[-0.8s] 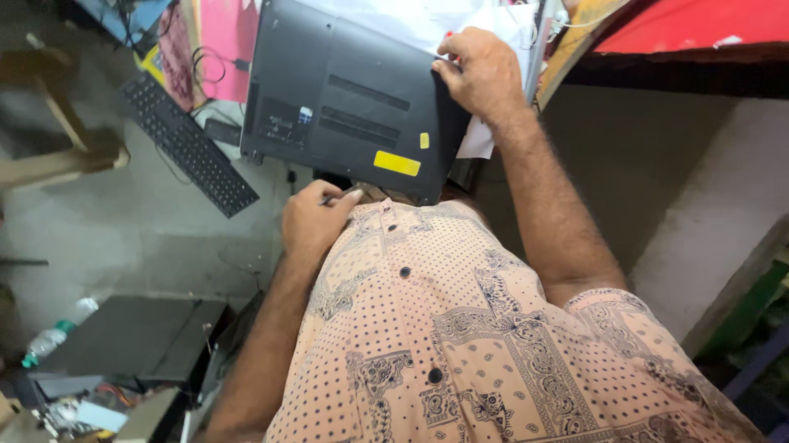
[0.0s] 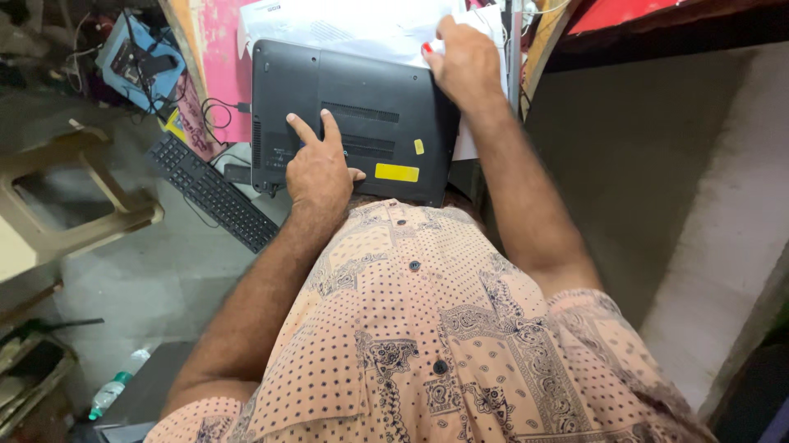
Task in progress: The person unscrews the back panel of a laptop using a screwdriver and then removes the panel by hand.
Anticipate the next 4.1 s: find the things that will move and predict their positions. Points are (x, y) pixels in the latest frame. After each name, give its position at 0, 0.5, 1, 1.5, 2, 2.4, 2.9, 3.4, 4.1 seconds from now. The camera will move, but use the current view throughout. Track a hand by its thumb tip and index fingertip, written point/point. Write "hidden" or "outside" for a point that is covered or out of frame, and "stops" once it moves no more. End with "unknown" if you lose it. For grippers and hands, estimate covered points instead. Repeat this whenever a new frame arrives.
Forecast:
red-handled screwdriver: hidden hidden (461, 28) (433, 47) (429, 62) (430, 62) (419, 53) stops
left hand: (364, 178)/(321, 109) (361, 178)/(304, 112) stops
right hand: (438, 48)/(446, 30) (467, 23)/(466, 6) (487, 7)/outside (432, 43)/(449, 17) (424, 36)/(451, 42) (426, 43)/(444, 48) (419, 50)/(417, 28) (427, 45)/(435, 32) (422, 42)/(424, 24)

